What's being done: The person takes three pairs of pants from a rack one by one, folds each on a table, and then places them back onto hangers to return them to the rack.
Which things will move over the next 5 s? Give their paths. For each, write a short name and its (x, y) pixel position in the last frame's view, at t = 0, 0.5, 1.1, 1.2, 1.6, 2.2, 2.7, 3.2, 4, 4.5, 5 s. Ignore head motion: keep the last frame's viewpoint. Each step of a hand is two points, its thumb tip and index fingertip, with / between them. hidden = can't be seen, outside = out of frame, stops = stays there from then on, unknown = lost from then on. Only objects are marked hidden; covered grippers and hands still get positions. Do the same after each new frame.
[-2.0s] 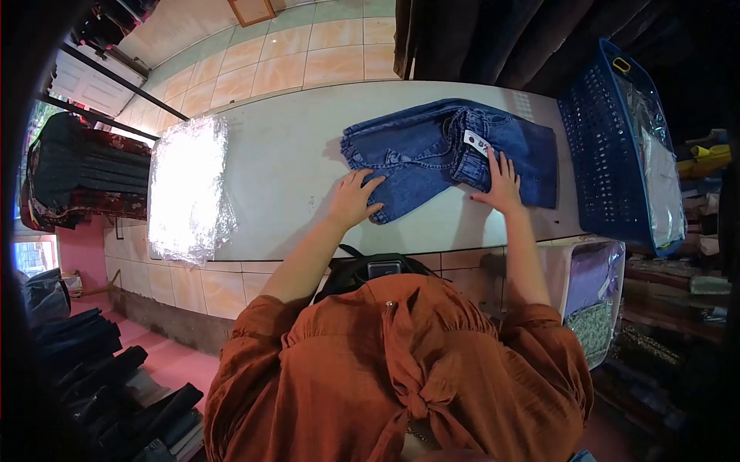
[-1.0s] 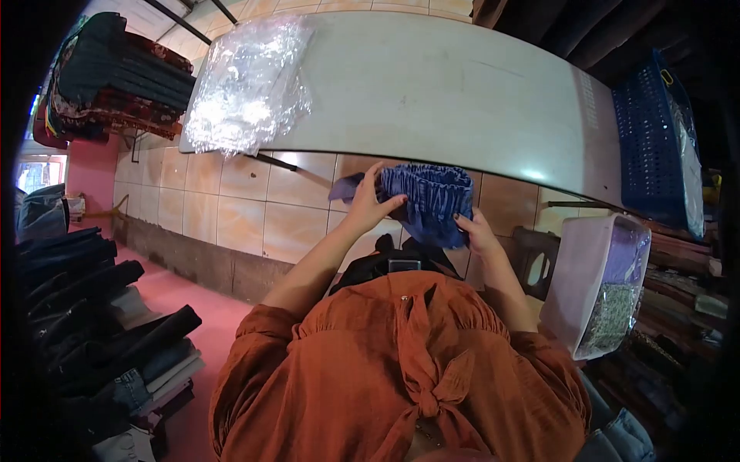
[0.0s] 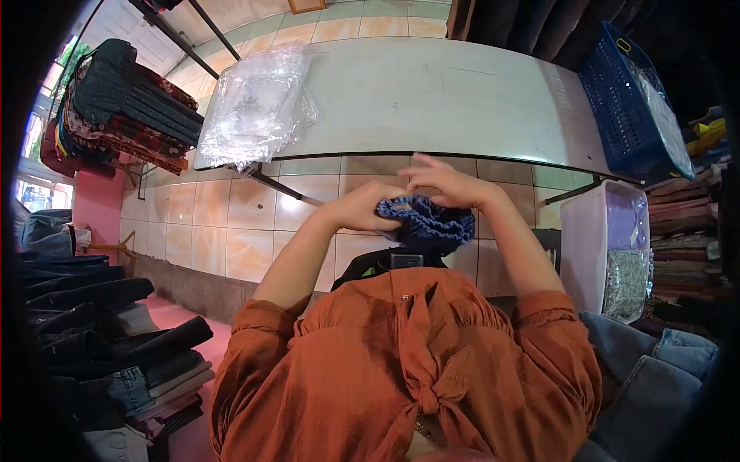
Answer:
blue denim pants: (428, 223) (410, 218) (390, 202) (393, 195) (409, 142) (439, 51) (429, 86) (413, 80) stops
left hand: (397, 226)/(407, 214) (388, 220)/(392, 185) (341, 173)/(338, 161) (332, 169)/(323, 157) (318, 117)/(301, 115) (372, 21)/(355, 13) (398, 104)/(392, 82) (373, 108)/(371, 90) (366, 103)/(363, 88) (367, 102)/(363, 87) unknown
right hand: (435, 188)/(412, 182) (428, 191)/(425, 180) (492, 171)/(491, 159) (496, 168)/(501, 158) (534, 108)/(542, 101) (498, 28)/(504, 23) (460, 89)/(463, 69) outside unknown

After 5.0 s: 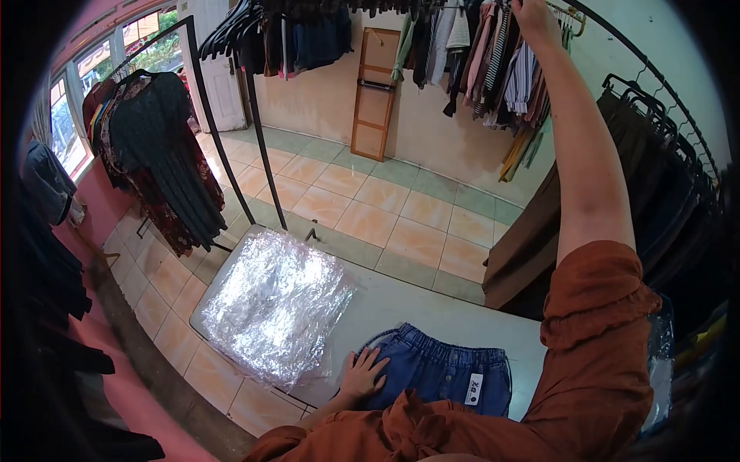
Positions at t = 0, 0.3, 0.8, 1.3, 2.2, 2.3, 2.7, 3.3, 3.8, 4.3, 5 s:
blue denim pants: (439, 372) (439, 372) (439, 372) (439, 372) (439, 372) (439, 372) (423, 381) (417, 384) (420, 392) (420, 392) (437, 390)
black clip hanger: (491, 6) (527, 13) (490, 271) (464, 344) (468, 346) (468, 347) (471, 334) (462, 337) (448, 335) (466, 334) (478, 337)
right hand: outside/(524, 1) (548, 23)/(554, 21) (558, 305)/(549, 310) (521, 356)/(512, 362) (422, 341)/(426, 332) (423, 338)/(428, 329) (437, 324)/(440, 319) (421, 334)/(421, 325) (493, 350)/(498, 349) (503, 345)/(504, 340) (506, 375)/(506, 368)

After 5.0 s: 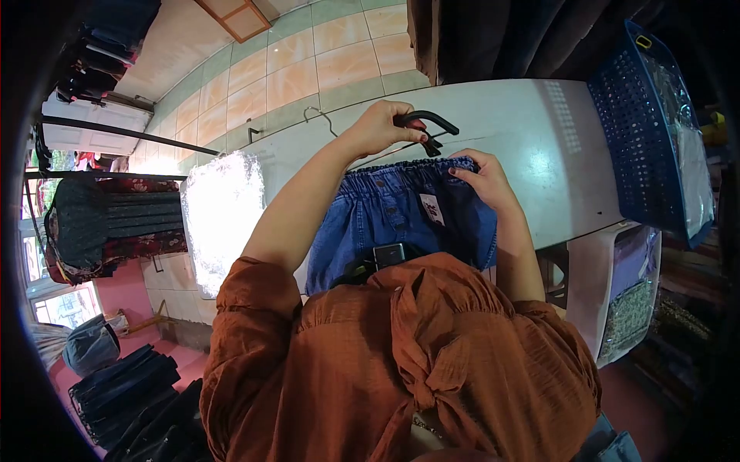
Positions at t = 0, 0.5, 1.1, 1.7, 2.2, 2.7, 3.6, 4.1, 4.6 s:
blue denim pants: (402, 214) (406, 215) (406, 225) (411, 209) (365, 64) outside outside outside (399, 33)
black clip hanger: (376, 141) (382, 153) (358, 166) (359, 108) hidden hidden hidden hidden hidden
left hand: (421, 138)/(416, 131) (430, 157)/(423, 150) (413, 148)/(407, 129) (341, 228)/(306, 211) (392, 247)/(398, 221) (333, 170)/(323, 142) (344, 240)/(338, 220) stops
right hand: (453, 172)/(449, 161) (451, 174)/(465, 163) (428, 158)/(430, 149) (460, 65)/(463, 84) unknown

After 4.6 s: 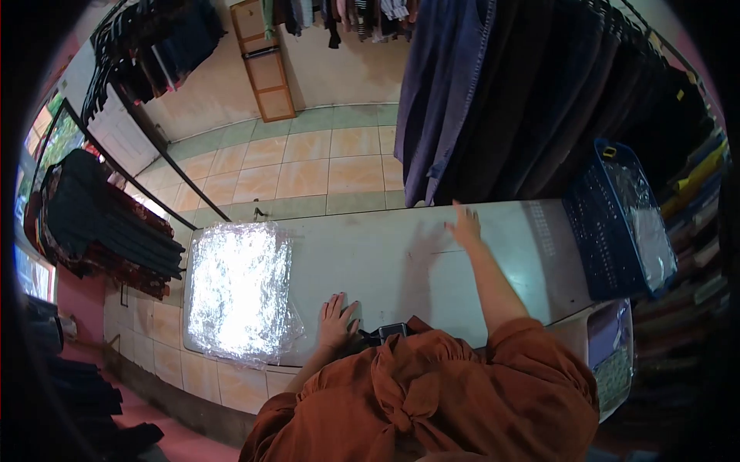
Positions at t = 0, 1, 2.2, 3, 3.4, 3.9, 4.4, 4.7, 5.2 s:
mauve pants: hidden (659, 252) (509, 240) (428, 283) (410, 265) (450, 257) stops
clear printed plastic bag: hidden (659, 252) (516, 247) (441, 281) (575, 240) (424, 258) (391, 263) (392, 266) (341, 262)
left hand: (358, 323)/(356, 304) (355, 319)/(354, 302) (351, 302)/(348, 290) (379, 291)/(379, 294) (362, 283)/(359, 288) (369, 284)/(369, 275) (345, 297)/(345, 289) (346, 305)/(344, 291) (288, 271)/(284, 247)
right hand: (448, 225)/(455, 203) (625, 243)/(622, 240) (556, 294)/(545, 297) (502, 283)/(497, 286) (622, 224)/(621, 218) (409, 328)/(401, 321) (441, 314)/(438, 308) (443, 306)/(444, 302) (398, 277)/(393, 252)

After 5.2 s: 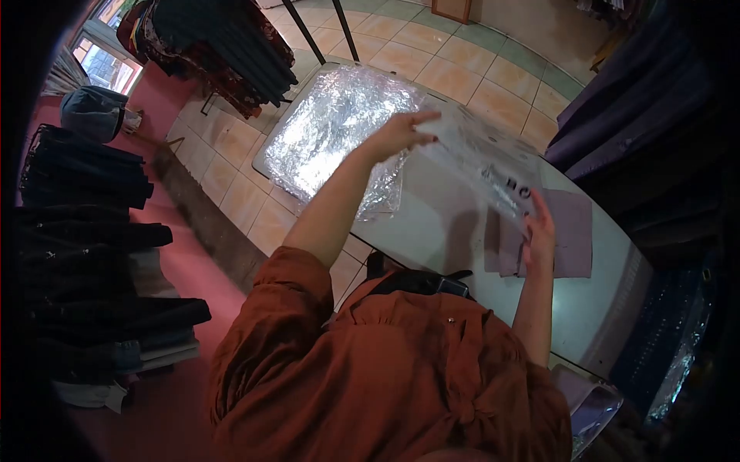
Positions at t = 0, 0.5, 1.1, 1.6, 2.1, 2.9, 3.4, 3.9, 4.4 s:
mauve pants: (553, 233) (553, 233) (553, 233) (540, 227) (540, 250) (500, 268) (434, 329) (405, 349) (420, 330)
clear printed plastic bag: (480, 167) (359, 137) (357, 142) (345, 138) stops
left hand: (434, 140)/(440, 115) (291, 155)/(296, 136) (323, 179)/(319, 149) (353, 163)/(356, 146) (470, 237)/(485, 214) (437, 240)/(433, 222) (408, 314)/(407, 317) (406, 350)/(414, 357) (351, 247)/(363, 231)
right hand: (525, 218)/(533, 193) (378, 194)/(388, 167) (356, 192)/(367, 167) (496, 244)/(520, 231) (618, 318)/(624, 312) (550, 325)/(559, 329) (507, 360)/(506, 360) (431, 344)/(433, 319) (506, 335)/(520, 321)

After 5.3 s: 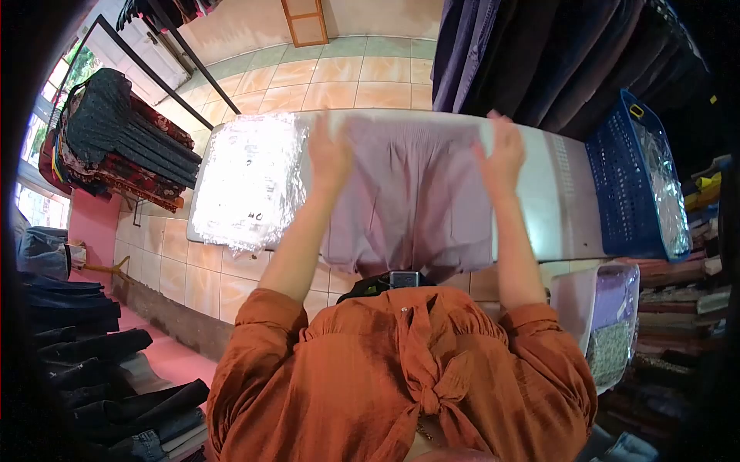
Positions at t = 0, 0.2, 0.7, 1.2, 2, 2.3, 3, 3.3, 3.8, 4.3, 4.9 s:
mauve pants: (410, 196) (412, 201) (381, 172) (381, 172) (381, 172) (381, 172) (381, 172) (381, 172) (383, 187) (381, 191) (404, 196)
black clip hanger: hidden hidden hidden hidden outside (395, 105) (417, 151) (420, 151) (417, 137) (410, 141) (410, 146)
left hand: (350, 139)/(348, 118) (377, 212)/(367, 184) (359, 207)/(354, 184) (350, 203)/(348, 185) (350, 203)/(348, 187) (322, 178)/(325, 170) (348, 158)/(350, 150) (351, 152)/(353, 145) (352, 163)/(354, 160) (349, 163)/(353, 159) (366, 147)/(362, 130)
right hand: (476, 145)/(492, 115) (436, 202)/(439, 176) (434, 124)/(437, 116) unknown

